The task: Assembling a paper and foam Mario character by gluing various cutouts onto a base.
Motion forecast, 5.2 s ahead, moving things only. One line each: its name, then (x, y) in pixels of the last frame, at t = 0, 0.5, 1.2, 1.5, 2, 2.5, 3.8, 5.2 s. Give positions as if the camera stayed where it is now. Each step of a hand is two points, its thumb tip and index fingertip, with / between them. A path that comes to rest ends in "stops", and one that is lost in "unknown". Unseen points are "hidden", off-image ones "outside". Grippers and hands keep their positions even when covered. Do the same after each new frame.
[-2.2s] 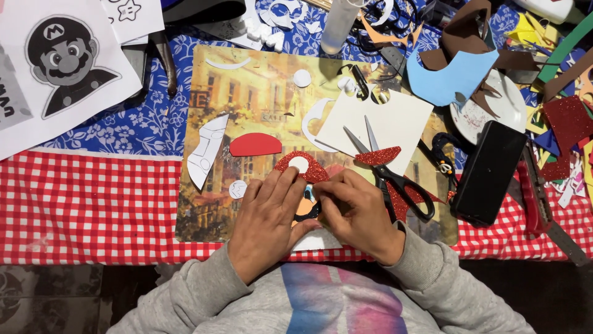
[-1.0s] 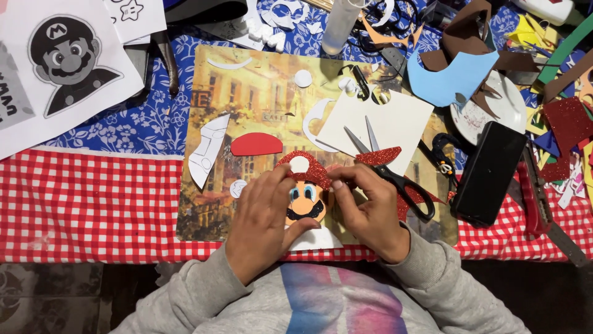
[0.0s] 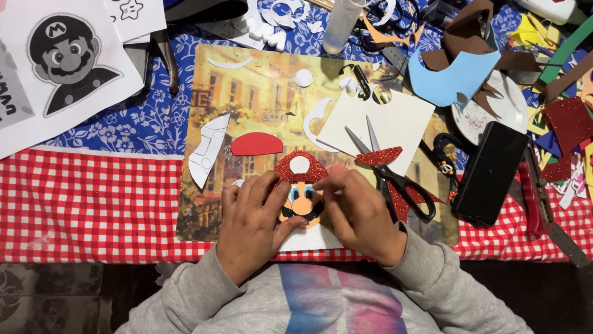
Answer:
foam Mario figure: (302, 199) (301, 198) (303, 198) (302, 199) (302, 199) (304, 198) (304, 197) (318, 217)
left hand: (305, 226)/(288, 181) (305, 225)/(285, 180) (308, 227)/(280, 184) (309, 228)/(280, 184) (309, 228)/(278, 182) (310, 228)/(283, 178) (309, 227)/(280, 182) (318, 222)/(319, 181)
right hand: (329, 191)/(323, 180) (316, 198)/(307, 181) (329, 187)/(324, 172) (323, 189)/(324, 173) (323, 183)/(330, 164) (338, 183)/(345, 165) (333, 183)/(337, 169) (338, 225)/(355, 187)

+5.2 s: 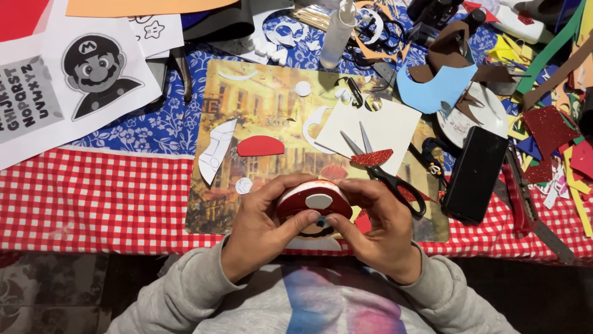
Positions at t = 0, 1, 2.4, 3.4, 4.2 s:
foam Mario figure: (314, 212) (307, 221) (304, 227) (306, 217) (307, 215)
left hand: (314, 215)/(315, 181) (309, 193)/(310, 181) (296, 175)/(310, 180) (284, 167)/(305, 173) (315, 192)/(309, 172)
right hand: (332, 219)/(346, 184) (331, 198)/(335, 176) (323, 206)/(330, 199) (343, 199)/(342, 188) (331, 197)/(333, 191)

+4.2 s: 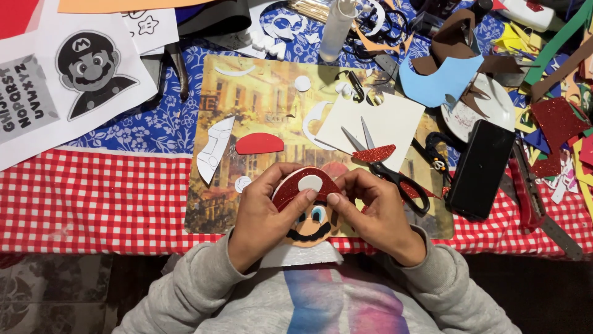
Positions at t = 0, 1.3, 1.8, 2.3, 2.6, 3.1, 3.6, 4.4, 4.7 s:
foam Mario figure: (306, 217) (294, 192) (293, 203) (298, 202) (281, 192) (289, 207) (298, 217) stops
left hand: (314, 194)/(308, 172) (275, 173)/(258, 159) (289, 183)/(278, 160) (285, 175)/(280, 159) (262, 157)/(268, 145) (293, 183)/(291, 167) (306, 195)/(301, 178) (302, 191)/(296, 175) (303, 190)/(299, 174)
right hand: (331, 198)/(333, 191) (381, 180)/(377, 174) (320, 218)/(313, 190) (349, 195)/(348, 183) (397, 179)/(393, 193) (360, 185)/(363, 164) (326, 195)/(332, 170) (340, 193)/(344, 173) (322, 202)/(341, 195)

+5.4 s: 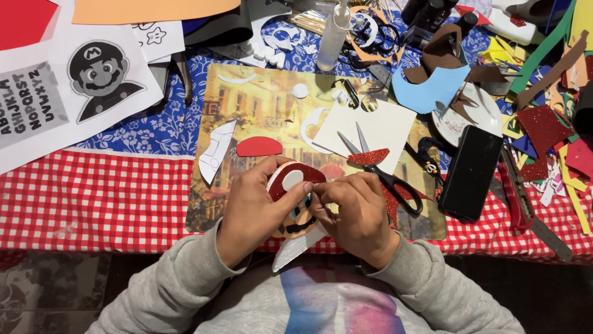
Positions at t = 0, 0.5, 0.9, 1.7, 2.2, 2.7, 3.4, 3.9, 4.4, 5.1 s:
foam Mario figure: (296, 210) (296, 211) (295, 207) (310, 195) (305, 194) (268, 189) (262, 185) (263, 181) (265, 181) (309, 186)
narrow red glitter foam strip: (369, 157) (369, 157) (369, 157) (369, 157) (369, 157) (369, 157) (375, 158) (360, 183) (352, 184) (402, 175)
left hand: (307, 186)/(300, 170) (303, 186)/(296, 173) (307, 188)/(308, 170) (288, 187)/(292, 166) (285, 178)/(289, 161) (255, 167)/(251, 154) (238, 199)/(223, 180) (289, 232)/(241, 176) (286, 225)/(243, 173) (249, 218)/(312, 190)
right hand: (312, 196)/(322, 191) (339, 189)/(349, 191) (354, 176)/(349, 160) (340, 179)/(340, 160) (337, 181)/(340, 162) (431, 147)/(419, 163) (367, 167)/(367, 155) (364, 182)/(367, 168) (357, 188)/(362, 181) (392, 184)/(394, 170)

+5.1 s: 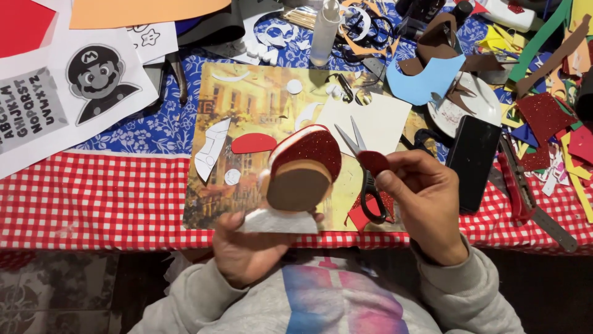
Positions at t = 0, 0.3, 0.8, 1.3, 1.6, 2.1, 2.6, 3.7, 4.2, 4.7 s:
foam Mario figure: (298, 181) (309, 192) (311, 195) (311, 195) (310, 196) (307, 194) (306, 195) (277, 179) (241, 175) (253, 180)
narrow red glitter foam strip: (373, 162) (321, 181) (318, 178) (316, 179) (314, 180) (313, 176) (316, 180) (367, 143) (338, 157) (338, 157)
left hand: (238, 212)/(304, 186) (250, 211)/(315, 197) (256, 213)/(318, 198) (255, 213)/(316, 197) (253, 213)/(316, 197) (250, 211)/(315, 194) (252, 214)/(310, 194) (224, 207)/(283, 179) (185, 217)/(251, 173) (194, 219)/(259, 173)
right hand: (382, 177)/(384, 163) (347, 192)/(353, 184) (339, 182)/(341, 176) (336, 183)/(342, 178) (336, 181)/(345, 180) (334, 188)/(342, 168) (323, 193)/(337, 175) (377, 154)/(382, 152) (261, 160)/(258, 149) (294, 156)/(285, 142)

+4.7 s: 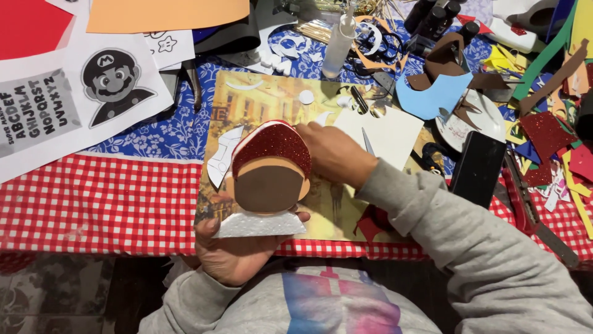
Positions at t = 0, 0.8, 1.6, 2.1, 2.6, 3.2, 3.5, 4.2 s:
foam Mario figure: (268, 181) (288, 175) (312, 187) (314, 192) stops
red half-oval foam piece: hidden (353, 179) (356, 178) (336, 173) (337, 172) (334, 171) (334, 171) (336, 176)
left hand: (212, 217)/(272, 174) (239, 204)/(291, 171) (263, 210)/(320, 189) (263, 214)/(323, 196) (262, 214)/(322, 198) (260, 212)/(320, 197) (261, 213)/(319, 199) (262, 214)/(322, 195)
right hand: (302, 160)/(294, 146) (356, 171)/(358, 166) (352, 195)/(364, 174) (335, 183)/(344, 172) (331, 179)/(341, 169) (332, 178)/(338, 168) (331, 181)/(339, 167) (336, 180)/(344, 169)

